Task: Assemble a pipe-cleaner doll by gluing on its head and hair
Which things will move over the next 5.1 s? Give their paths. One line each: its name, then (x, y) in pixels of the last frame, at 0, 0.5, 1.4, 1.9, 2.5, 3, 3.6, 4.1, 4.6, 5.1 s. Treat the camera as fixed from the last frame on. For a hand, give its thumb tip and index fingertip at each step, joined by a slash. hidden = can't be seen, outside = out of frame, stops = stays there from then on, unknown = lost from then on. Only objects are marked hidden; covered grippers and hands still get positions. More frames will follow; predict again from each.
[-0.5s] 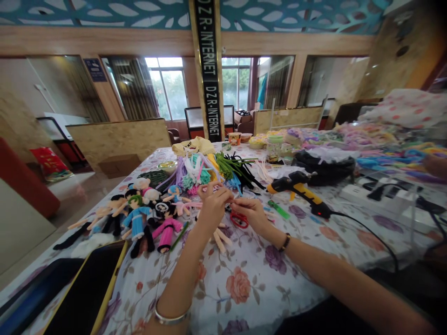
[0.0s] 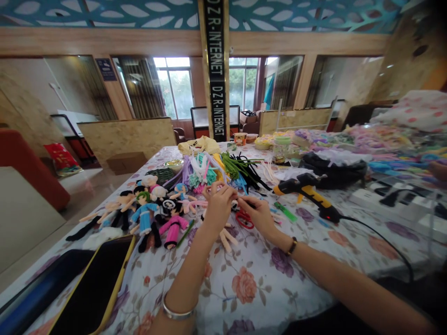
short black pipe cleaner: hidden hidden (234, 199) (236, 196) (232, 187) (225, 183) (236, 191) (230, 186) (227, 185) (225, 183)
left hand: (234, 196)/(238, 199) (239, 197)/(242, 199) (231, 192)/(233, 194) (233, 194)/(234, 192) (233, 192)/(233, 194) (225, 189)/(224, 188) (236, 196)/(234, 196) (230, 192)/(229, 192) (226, 191)/(226, 191) (225, 189)/(224, 190)
right hand: (239, 201)/(236, 204) (240, 201)/(240, 209) (236, 201)/(237, 212) (237, 199)/(239, 214) (240, 197)/(240, 210) (240, 215)/(242, 213) (236, 202)/(234, 210) (244, 193)/(243, 200) (254, 204)/(249, 200) (242, 220)/(245, 219)

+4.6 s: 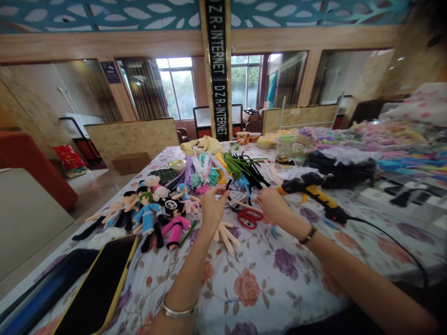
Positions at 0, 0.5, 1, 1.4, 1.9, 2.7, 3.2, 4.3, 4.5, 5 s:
short black pipe cleaner: (228, 185) (227, 183) (227, 182) (233, 184) (240, 188) (226, 176) (226, 176) (230, 177) stops
red-handled scissors: (247, 216) (244, 215) (246, 201) (247, 202) (252, 199) (244, 207) stops
left hand: (228, 191)/(227, 191) (226, 189)/(226, 190) (227, 189)/(226, 189) (231, 191)/(232, 189) (239, 196)/(236, 190) (227, 188)/(229, 183) stops
right hand: (256, 204)/(251, 199) (244, 220)/(248, 219) (237, 203)/(241, 202) (236, 203)/(246, 200) (239, 203)/(249, 196) (235, 209)/(243, 207) (235, 211)/(243, 209) (236, 215)/(244, 211) stops

